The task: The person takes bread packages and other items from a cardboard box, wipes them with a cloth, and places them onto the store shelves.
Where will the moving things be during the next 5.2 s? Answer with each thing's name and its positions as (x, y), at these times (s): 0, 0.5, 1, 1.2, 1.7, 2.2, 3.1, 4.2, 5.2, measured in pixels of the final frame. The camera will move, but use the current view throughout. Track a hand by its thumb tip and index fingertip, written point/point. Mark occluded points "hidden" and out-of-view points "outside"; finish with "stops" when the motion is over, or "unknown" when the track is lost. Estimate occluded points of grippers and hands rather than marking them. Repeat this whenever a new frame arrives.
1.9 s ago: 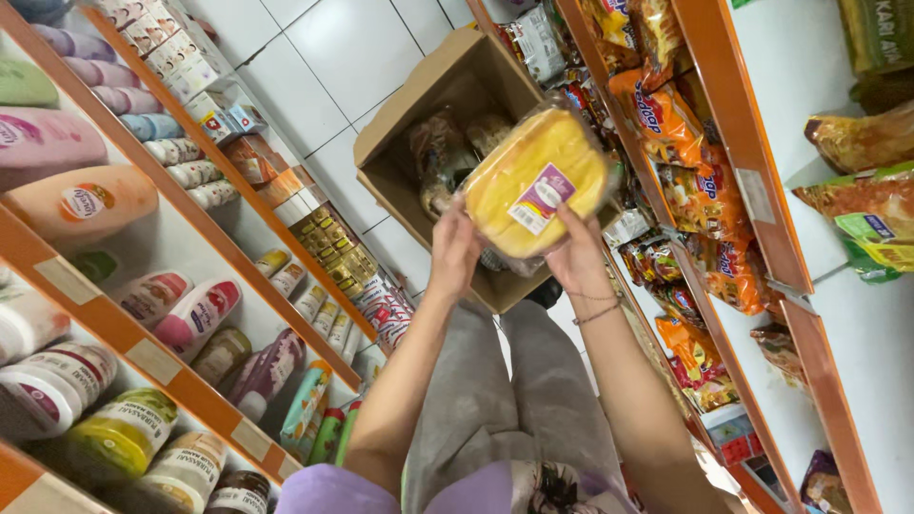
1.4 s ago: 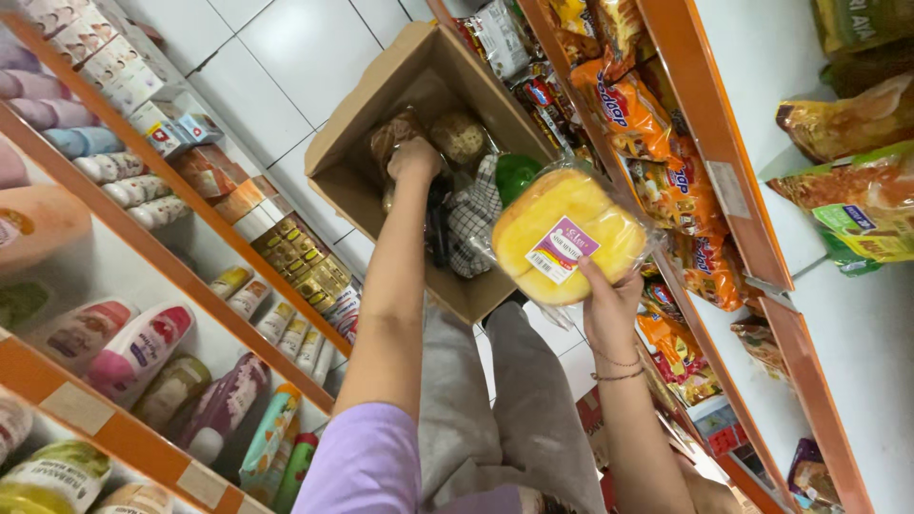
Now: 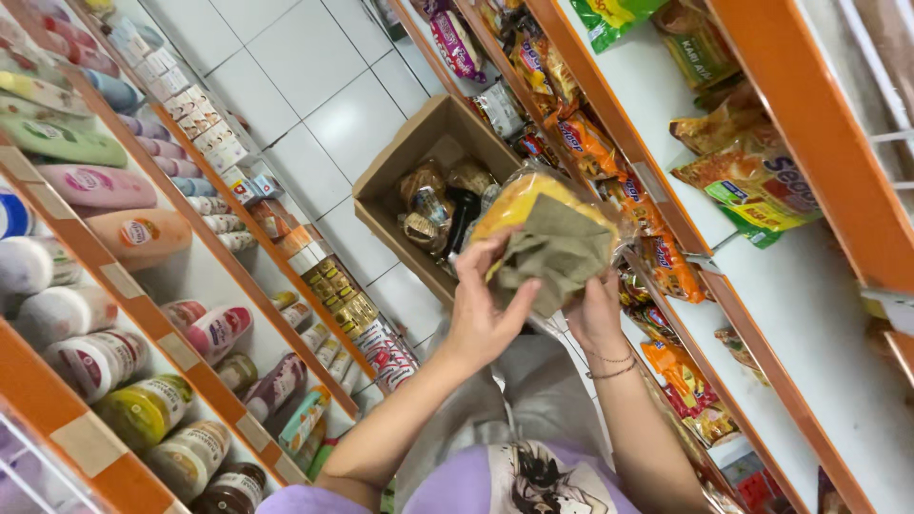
yellow bread pack with purple label: (550, 214) (568, 328) (596, 361) (579, 345) (599, 366) (676, 350) (612, 321) (694, 326) (605, 302)
olive green cloth: (554, 250) (496, 240) (500, 244) (620, 303) (569, 299) (482, 308) (557, 294) (511, 286) (430, 216)
left hand: (539, 287)/(513, 248) (519, 345)/(523, 316) (552, 395)/(550, 371) (682, 477)/(709, 468) (664, 466)/(688, 458) (477, 412)/(475, 350) (597, 491)/(642, 445) (510, 333)/(542, 313) (488, 269)/(506, 247)
right hand: (581, 260)/(570, 242) (592, 349)/(606, 296) (640, 379)/(622, 330) (673, 391)/(634, 346) (696, 392)/(648, 340) (823, 422)/(753, 327) (702, 395)/(646, 303) (818, 413)/(771, 318) (660, 306)/(637, 288)

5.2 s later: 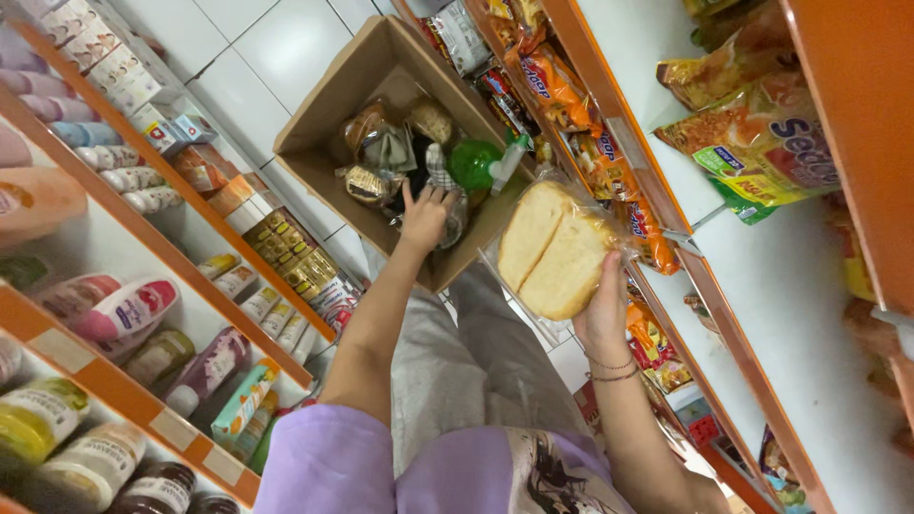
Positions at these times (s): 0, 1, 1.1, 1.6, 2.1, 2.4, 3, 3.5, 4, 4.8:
yellow bread pack with purple label: (558, 250) (526, 358) (499, 354) (528, 351) (482, 388) (536, 384) (499, 336) (485, 249) (528, 249) (513, 231)
checkered cloth: (444, 193) (405, 508) outside outside outside outside (368, 375) (343, 62) (381, 120) (335, 139)
black barcode scanner: (411, 174) (411, 174) (411, 174) (411, 174) (411, 174) (411, 174) (411, 174) (411, 174) (411, 174) (429, 147)
left hand: (440, 215)/(457, 189) (489, 403)/(469, 371) (544, 444)/(525, 432) (543, 457)/(548, 448) (440, 475)/(434, 378) (515, 492)/(481, 487) (478, 373)/(459, 334) (415, 151)/(389, 93) (393, 149)/(400, 124) (417, 171)/(412, 138)
right hand: (615, 253)/(593, 232) (600, 353)/(533, 303) (578, 379)/(519, 319) (660, 405)/(586, 322) (562, 428)/(525, 339) (537, 392)/(526, 297) (558, 325)/(497, 282) (570, 260)/(525, 205) (574, 265)/(567, 237) (554, 264)/(557, 243)

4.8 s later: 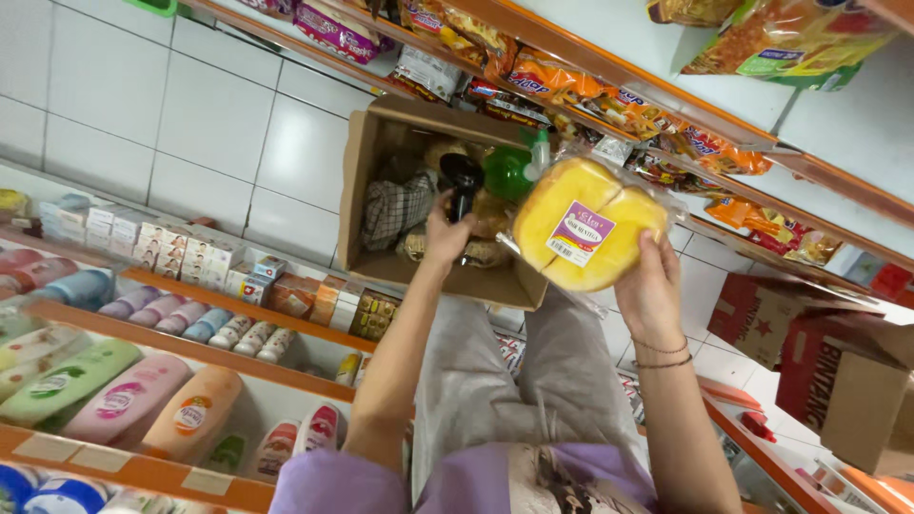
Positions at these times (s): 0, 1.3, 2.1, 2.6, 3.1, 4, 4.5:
yellow bread pack with purple label: (590, 223) (613, 278) (677, 355) outside outside outside outside
black barcode scanner: (461, 183) (461, 226) (440, 226) stops
left hand: (472, 215)/(452, 190) (476, 269)/(444, 226) (559, 381)/(561, 295) outside outside outside outside
right hand: (646, 232)/(637, 211) (670, 291)/(657, 267) (705, 393)/(740, 306) outside outside outside outside

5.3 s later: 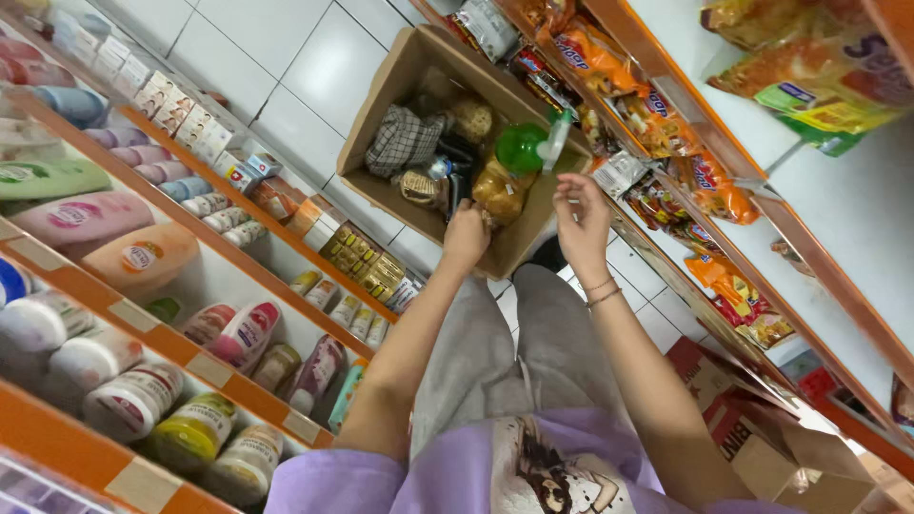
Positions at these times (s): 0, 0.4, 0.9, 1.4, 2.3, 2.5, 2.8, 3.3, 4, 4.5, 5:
long bread loaf pack with blue label: (500, 188) (508, 174) (502, 162) (451, 165) (498, 162) (521, 159) (532, 204) (618, 272) (747, 292) outside outside
left hand: (483, 219)/(480, 211) (479, 186)/(482, 186) (487, 180)/(486, 175) (424, 199)/(423, 198) (400, 220)/(398, 218) (394, 224)/(344, 145) (436, 242)/(359, 154) (498, 388)/(391, 266) (599, 411)/(576, 270) (784, 379)/(783, 224) outside
right hand: (558, 196)/(561, 179) (543, 170)/(572, 156) (558, 151)/(569, 144) (550, 171)/(561, 165) (545, 174)/(526, 154) (550, 205)/(555, 162) (591, 253)/(581, 195) (817, 321)/(759, 200) (644, 367)/(669, 303) (778, 427)/outside outside

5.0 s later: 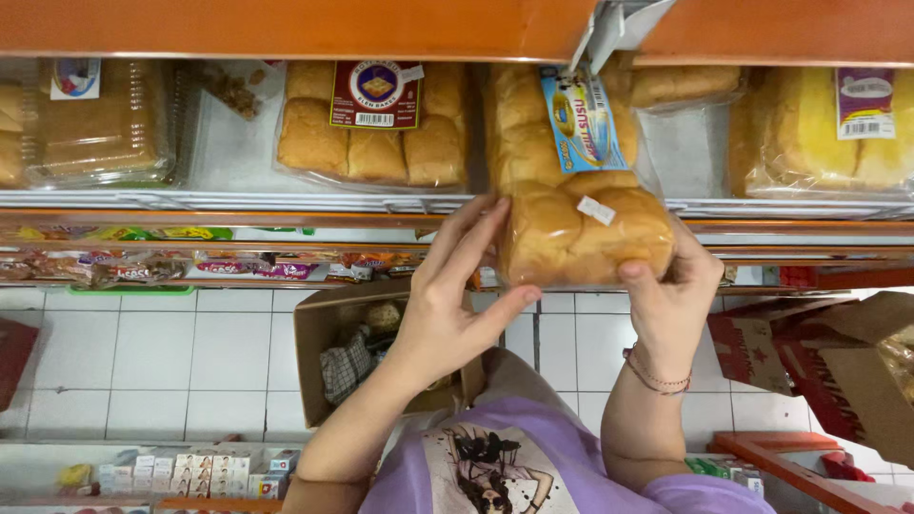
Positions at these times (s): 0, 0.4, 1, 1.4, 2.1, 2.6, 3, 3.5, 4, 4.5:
long bread loaf pack with blue label: (574, 174) (552, 142) (532, 152) (532, 152) (516, 155) (528, 112) stops
small wrapped pastry with chocolate end: (373, 376) (373, 376) (373, 376) (373, 376) (373, 376) (373, 376) (373, 376) (381, 365) (378, 350) (416, 362)
left hand: (534, 292)/(501, 203) (511, 207)/(485, 158) (472, 202)/(465, 196) (473, 197)/(468, 190) (460, 198)/(451, 198) (391, 303)/(385, 290) (336, 367)/(332, 361) (367, 376)/(369, 368) (351, 355)/(353, 344) (387, 391)/(383, 344)
right hand: (619, 260)/(632, 218) (595, 195)/(629, 156) (618, 178)/(616, 167) (648, 161)/(658, 141) (569, 203)/(582, 198) (557, 266)/(598, 248) (394, 315)/(387, 304) (398, 338)/(393, 331) (404, 335)/(404, 324) (425, 378)/(437, 340)

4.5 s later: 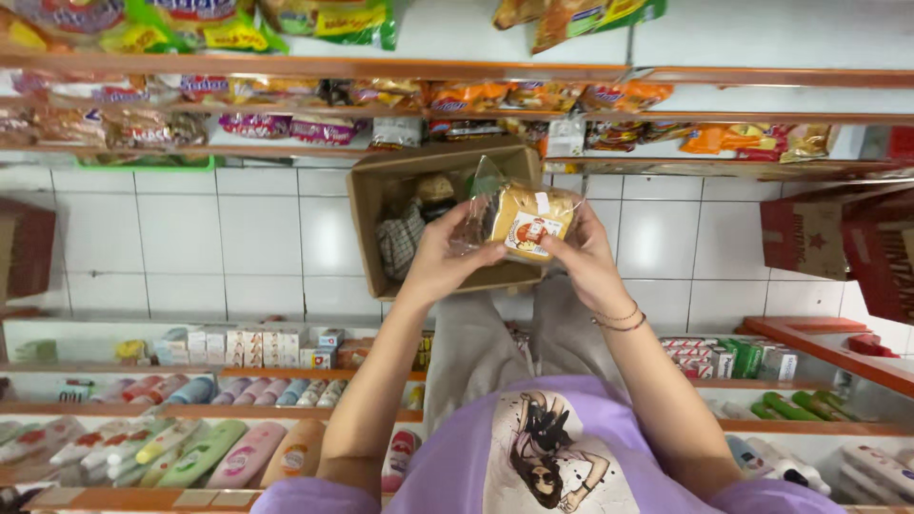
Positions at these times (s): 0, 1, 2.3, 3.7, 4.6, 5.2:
small wrapped pastry with chocolate end: (528, 221) outside outside outside outside outside
left hand: (503, 250)/(490, 201) outside outside outside outside outside
right hand: (540, 239)/(549, 199) outside outside outside outside outside

